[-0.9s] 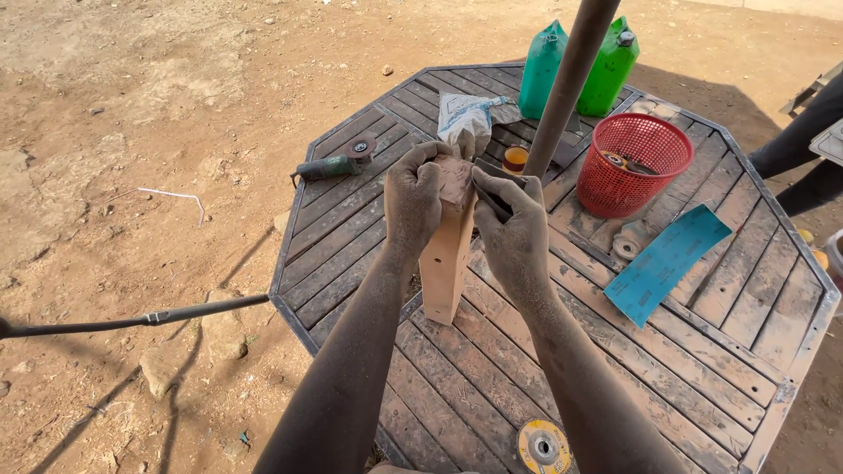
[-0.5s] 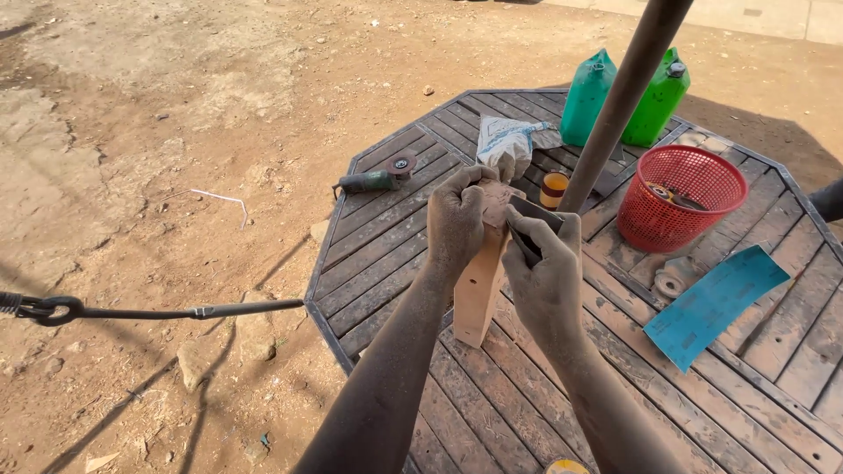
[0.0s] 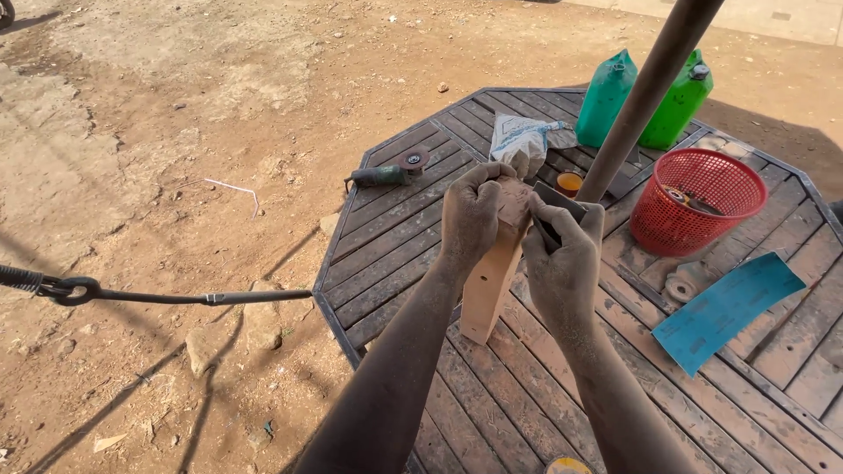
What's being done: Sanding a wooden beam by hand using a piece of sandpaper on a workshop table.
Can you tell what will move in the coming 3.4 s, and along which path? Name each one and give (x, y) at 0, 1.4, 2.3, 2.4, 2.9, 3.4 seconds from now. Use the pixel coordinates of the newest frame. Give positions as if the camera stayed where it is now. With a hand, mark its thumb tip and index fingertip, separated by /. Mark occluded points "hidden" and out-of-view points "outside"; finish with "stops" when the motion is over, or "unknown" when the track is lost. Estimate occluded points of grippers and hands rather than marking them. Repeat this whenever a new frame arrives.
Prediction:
wooden beam with holes: (493, 269) (478, 275) (466, 286) (466, 290) (478, 292) (481, 297)
small dark folded sandpaper: (555, 213) (536, 234) (500, 243) (503, 253) (526, 319) (525, 328)
left hand: (490, 187)/(515, 169) (474, 169)/(485, 186) (445, 190)/(472, 192) (447, 193)/(473, 196) (473, 198)/(497, 202) (475, 201)/(498, 208)
right hand: (540, 228)/(537, 196) (523, 231)/(528, 208) (482, 255)/(476, 227) (495, 253)/(505, 230) (543, 304)/(527, 285) (539, 315)/(540, 285)

